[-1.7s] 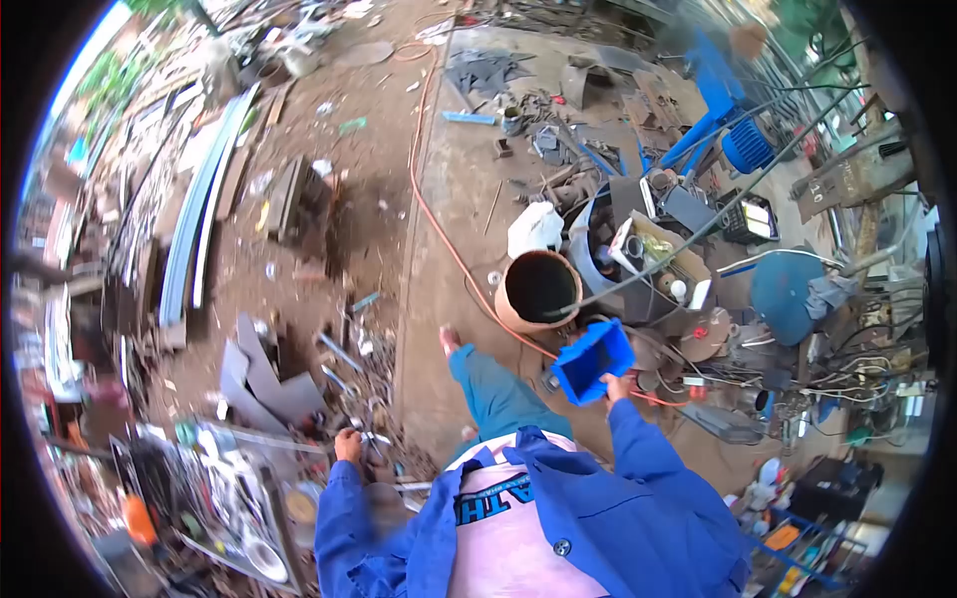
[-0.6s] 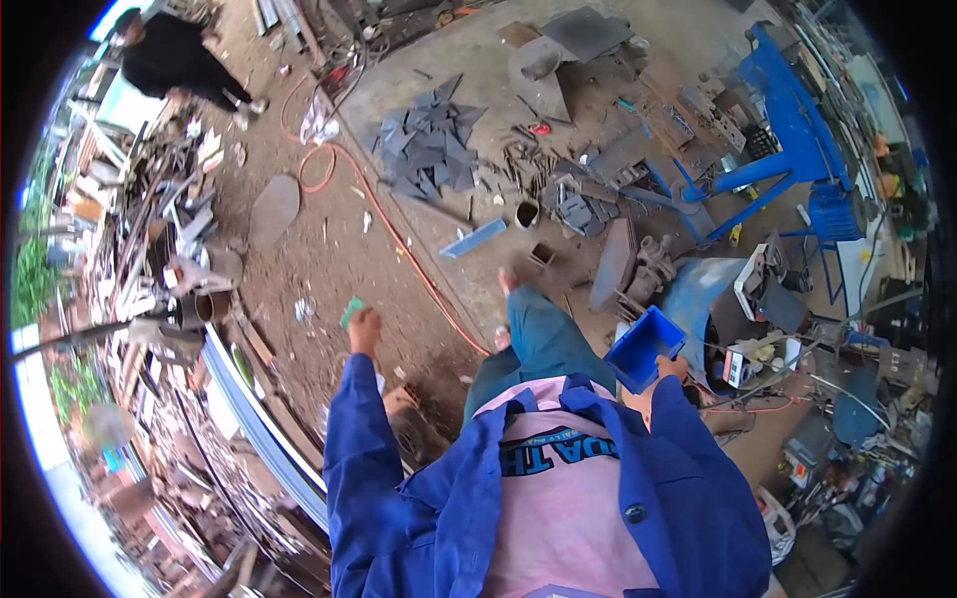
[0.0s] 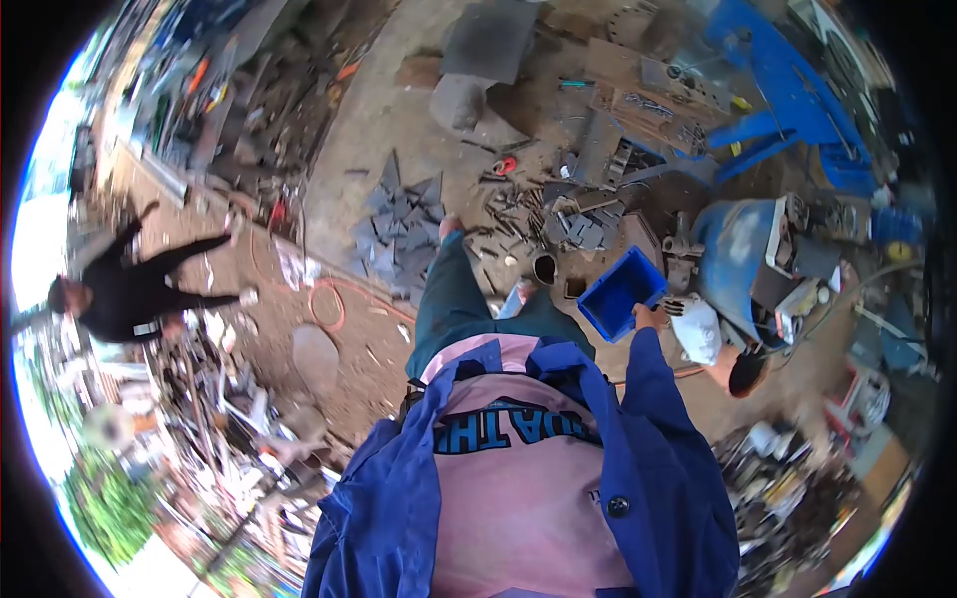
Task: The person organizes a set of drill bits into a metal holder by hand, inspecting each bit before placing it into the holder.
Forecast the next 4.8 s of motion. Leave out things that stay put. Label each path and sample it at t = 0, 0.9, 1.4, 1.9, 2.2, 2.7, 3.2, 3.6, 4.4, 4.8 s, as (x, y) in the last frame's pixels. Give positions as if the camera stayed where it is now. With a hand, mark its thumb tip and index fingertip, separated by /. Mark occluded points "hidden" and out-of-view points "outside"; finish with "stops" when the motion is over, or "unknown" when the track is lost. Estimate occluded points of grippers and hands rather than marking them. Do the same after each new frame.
blue plastic bin: (622, 295) (589, 265) (627, 224) (535, 134) (452, 110) (401, 172) (403, 222) (441, 214) (463, 201) (462, 203)
left hand: (412, 371)/(413, 364) (499, 65)/(503, 70) (577, 14)/(580, 18) outside/(580, 1) (571, 4)/(570, 5) (525, 21)/(522, 20) (509, 118)/(504, 118) (525, 164)/(522, 168) (528, 188)/(523, 191) (517, 206)/(519, 208)
right hand: (637, 308)/(645, 309) (598, 279)/(596, 287) (624, 240)/(624, 249) (508, 142)/(505, 151) (422, 112)/(415, 123) (380, 173)/(372, 187) (388, 216)/(384, 221) (425, 210)/(423, 217) (452, 199)/(450, 204) (439, 206)/(441, 207)

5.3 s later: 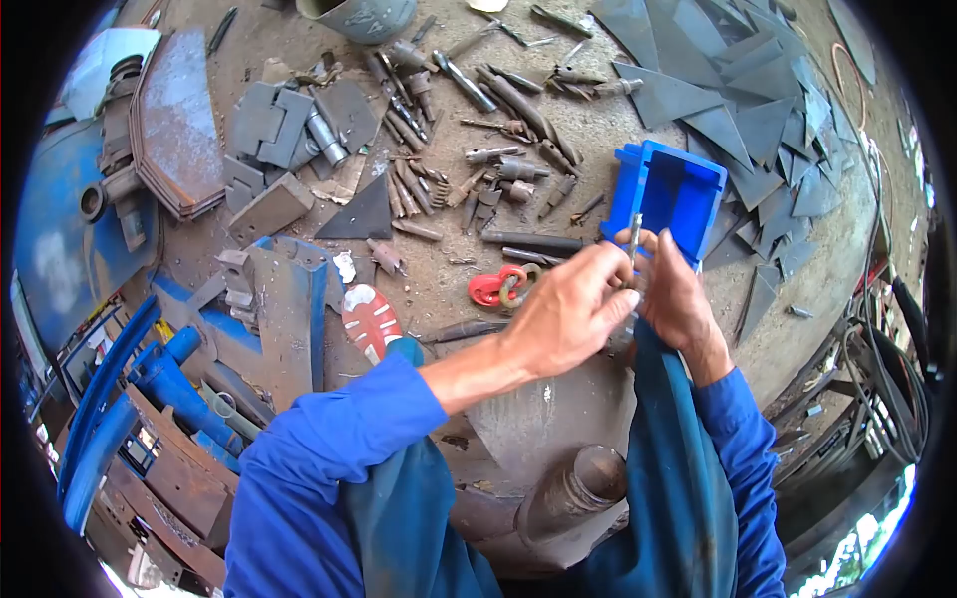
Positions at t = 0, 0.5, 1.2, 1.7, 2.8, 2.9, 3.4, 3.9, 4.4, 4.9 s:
bunch of steel drill bits: (634, 242) (680, 224) (673, 233) (669, 237) (665, 239) (664, 240) (657, 246) stops
stout steel hole cutters: (517, 179) (517, 179) (512, 195) outside hidden hidden hidden hidden hidden hidden
short brown hole cutter: hidden hidden hidden (505, 197) (419, 83) (331, 6) hidden hidden hidden hidden
short dark hole cutter: hidden hidden hidden (480, 213) (480, 213) (480, 213) (411, 120) outside hidden hidden
pair of slim rusty cutters: hidden hidden hidden hidden (471, 188) (471, 188) (471, 188) (471, 188) (470, 175) (470, 161)
left hand: (625, 290)/(615, 281) (483, 165)/(481, 146) (505, 180)/(506, 163) outside (455, 93)/(426, 78) (361, 3)/outside (500, 232)/(492, 202) outside (475, 195)/(480, 167) (490, 210)/(490, 188)
right hand: (656, 235)/(627, 241) (672, 221)/(673, 207) (668, 224)/(666, 210) (663, 227)/(663, 214) (660, 232)/(655, 214) stops

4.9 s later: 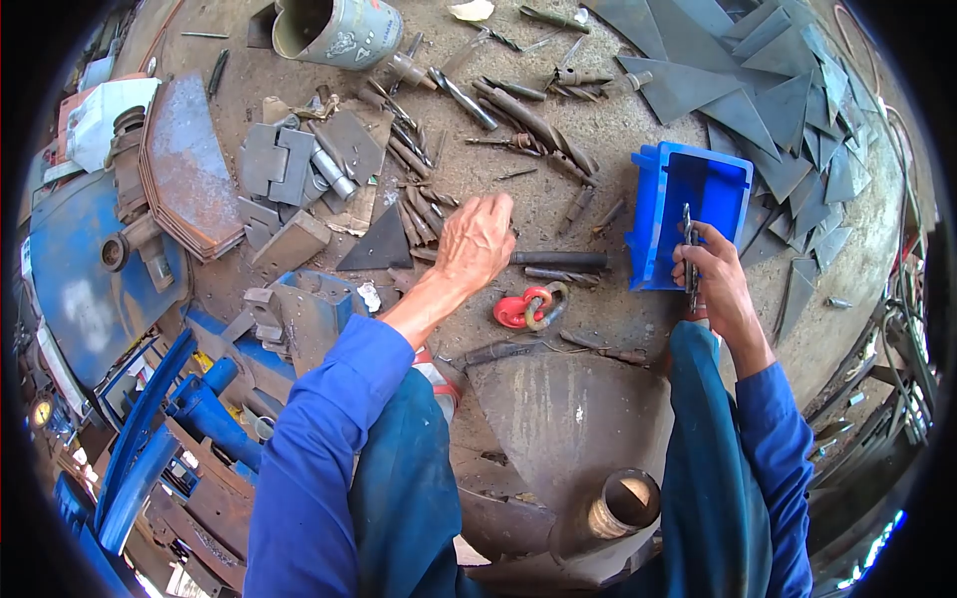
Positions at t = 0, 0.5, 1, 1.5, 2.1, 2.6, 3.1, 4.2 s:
bunch of steel drill bits: (689, 257) (686, 257) (688, 258) (685, 258) (688, 258) (699, 260) (697, 277) (684, 271)
pair of slim rusty cutters: (468, 192) (464, 177) (267, 39) hidden hidden hidden hidden hidden
left hand: (506, 232)/(502, 210) (457, 158)/(458, 140) (245, 44)/(232, 25) (454, 127)/(454, 108) (479, 173)/(488, 153) (609, 230)/(611, 216) (576, 167)/(566, 134) (385, 281)/(382, 274)
right hand: (685, 248)/(680, 228) (681, 248)/(676, 229) (683, 250)/(679, 229) (682, 251)/(677, 231) (683, 249)/(680, 228) (705, 216)/(689, 221) (690, 254)/(685, 242) (678, 249)/(675, 233)

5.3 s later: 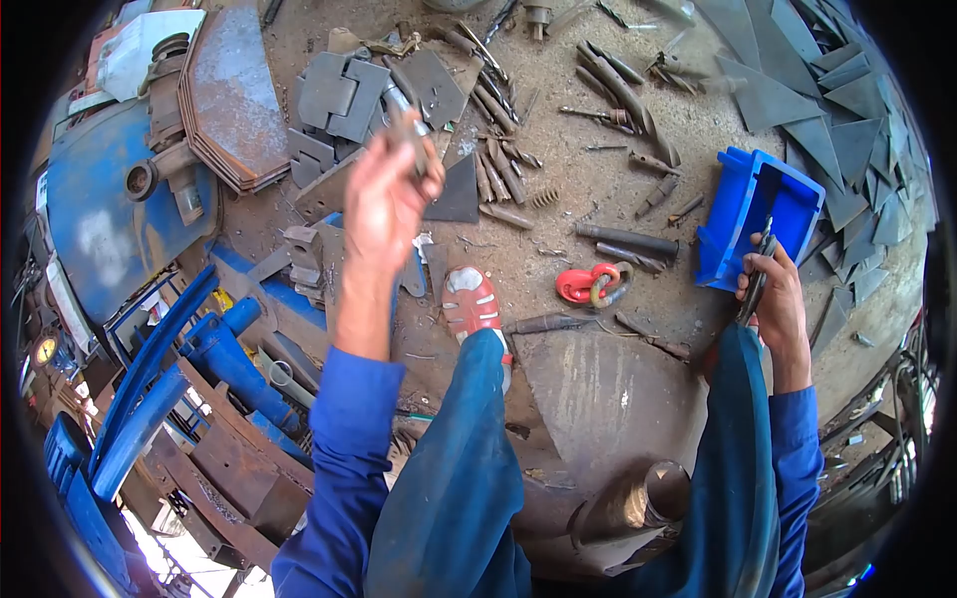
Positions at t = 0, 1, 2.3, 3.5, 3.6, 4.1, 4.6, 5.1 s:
narrow tubular cutter bit: hidden hidden hidden (596, 208) (567, 207) (548, 207) (561, 198) (565, 197)
left hand: (405, 148)/(417, 122) (518, 192)/(486, 168) (514, 177)/(492, 163) (609, 191)/(608, 208) (575, 182)/(583, 195) (552, 207)/(558, 180) (574, 211)/(569, 174) (583, 216)/(572, 176)
right hand: (756, 254)/(752, 237) (754, 254)/(750, 235) (759, 254)/(756, 234) (757, 270)/(759, 267) (757, 269)/(760, 267) (757, 263)/(760, 259) stops

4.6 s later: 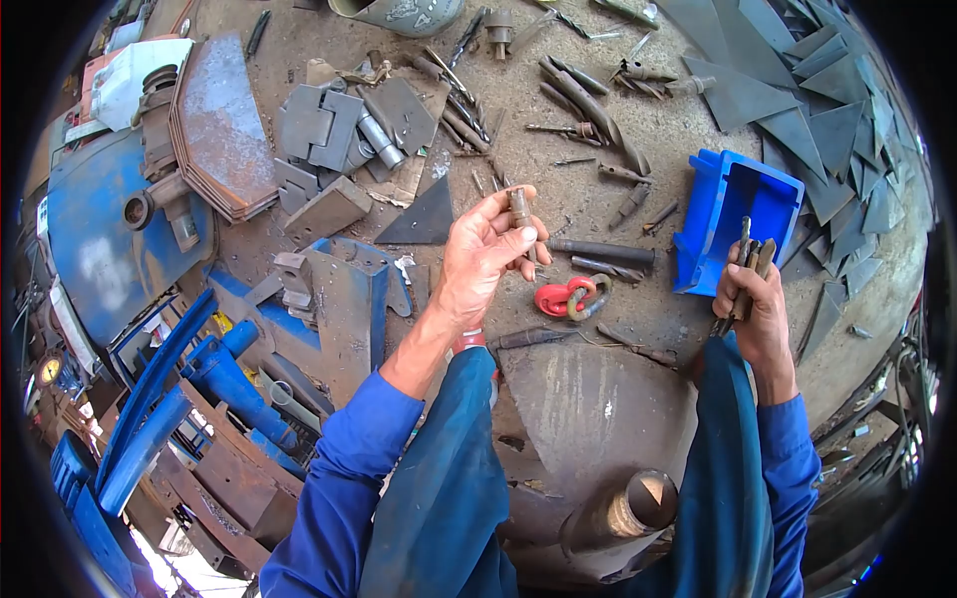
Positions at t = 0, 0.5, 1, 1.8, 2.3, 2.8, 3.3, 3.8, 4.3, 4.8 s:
bunch of steel drill bits: (745, 275) (741, 277) (736, 276) (745, 274) (751, 273) (752, 274) (748, 271) (753, 274) (752, 270) (776, 292)
narrow tubular cutter bit: (522, 218) (526, 216) (531, 218) (556, 239) hidden hidden hidden hidden (620, 344) (621, 332)
left hand: (533, 230)/(531, 193) (543, 235)/(534, 195) (544, 239)/(544, 198) (546, 234)/(562, 232) (183, 496)/(214, 507) unknown

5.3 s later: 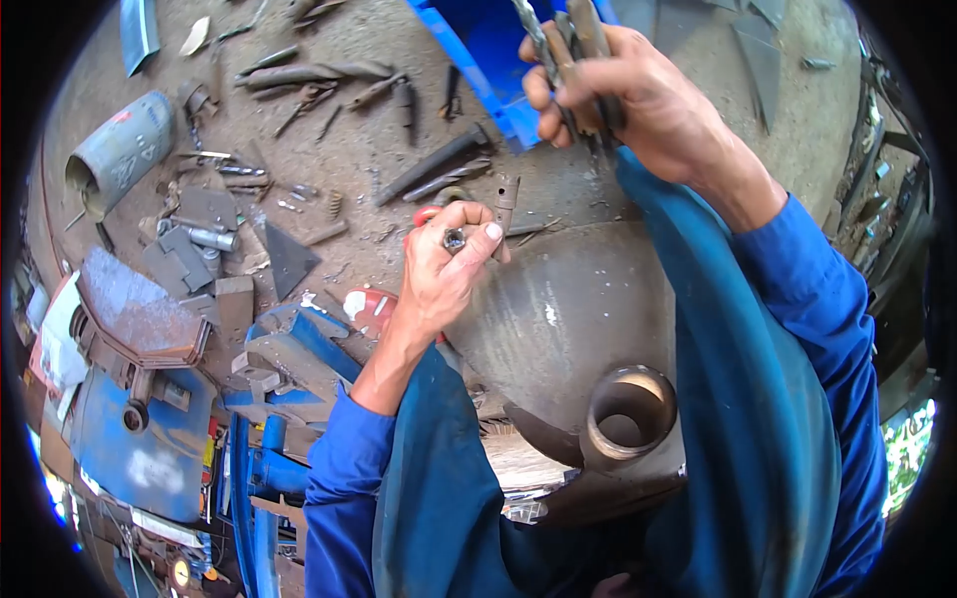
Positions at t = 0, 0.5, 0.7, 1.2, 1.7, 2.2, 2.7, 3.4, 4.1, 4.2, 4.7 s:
bunch of steel drill bits: (574, 69) (486, 131) (493, 123) (514, 110) (514, 108) (518, 103) (501, 128) (506, 105) (509, 96) stops
narrow tubular cutter bit: (453, 239) (400, 278) (399, 277) (410, 262) (408, 264) (424, 253) (435, 240) (74, 274) hidden hidden hidden
hole cutter with side hole: (505, 205) (474, 214) (477, 206) (499, 196) (494, 193) (495, 184) (473, 201) (73, 257) hidden hidden hidden
left hand: (496, 227)/(493, 234) (447, 252)/(451, 252) (449, 250)/(455, 248) (468, 233)/(482, 229) (464, 236)/(464, 226) (470, 231)/(466, 212) (480, 228)/(473, 195) (83, 254)/(78, 248) (196, 207)/(194, 194) (200, 193)/(197, 183) (200, 172)/(202, 184)
right hand: (553, 81)/(537, 73) (466, 184)/(447, 129) (472, 175)/(452, 120) (498, 158)/(470, 109) (506, 167)/(465, 102) (506, 164)/(470, 99) (490, 208)/(460, 128) (496, 148)/(484, 93) (503, 104)/(490, 72) (511, 89)/(499, 63) (509, 93)/(496, 67)

